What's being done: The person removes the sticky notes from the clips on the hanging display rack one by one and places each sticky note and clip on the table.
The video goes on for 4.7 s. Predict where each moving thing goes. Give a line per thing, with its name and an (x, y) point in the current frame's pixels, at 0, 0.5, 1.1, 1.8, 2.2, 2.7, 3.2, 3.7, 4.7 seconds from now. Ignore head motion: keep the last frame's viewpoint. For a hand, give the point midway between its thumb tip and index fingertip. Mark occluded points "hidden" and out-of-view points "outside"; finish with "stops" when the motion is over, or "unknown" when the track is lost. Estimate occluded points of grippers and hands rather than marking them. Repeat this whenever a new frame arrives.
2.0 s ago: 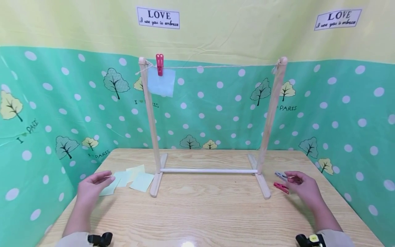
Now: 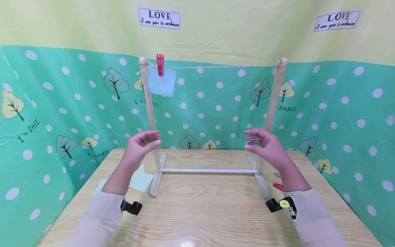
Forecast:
left hand: (156, 137) (161, 121) (164, 106) (164, 97) (163, 93) (161, 94) (161, 95) stops
right hand: (244, 140) (231, 125) (212, 105) (182, 74) (166, 61) (158, 59) (160, 63) stops

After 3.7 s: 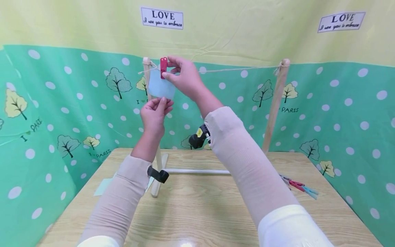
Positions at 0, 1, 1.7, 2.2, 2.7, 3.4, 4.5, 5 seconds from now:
light blue sticky note: (162, 85) (162, 85) (161, 86) (162, 86) (163, 89) (162, 100) (152, 128) (148, 139)
red plastic clothespin: (164, 68) (165, 68) (179, 60) (183, 68) (185, 84) (199, 103) (240, 127) (258, 140)
left hand: (162, 97) (162, 97) (162, 98) (163, 99) (162, 102) (156, 114) (141, 136) (133, 143)
right hand: (161, 64) (161, 62) (181, 53) (183, 63) (184, 80) (197, 100) (239, 125) (259, 137)

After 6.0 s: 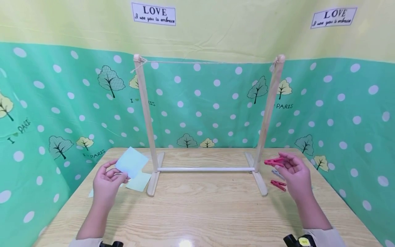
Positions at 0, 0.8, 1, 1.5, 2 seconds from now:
light blue sticky note: (131, 163) (124, 178) (123, 181) (120, 184) (120, 192)
red plastic clothespin: (275, 162) (285, 175) (287, 176) (295, 182) (295, 189)
left hand: (117, 168) (111, 184) (109, 185) (106, 192) (105, 196)
right hand: (277, 160) (287, 175) (290, 177) (297, 184) (295, 190)

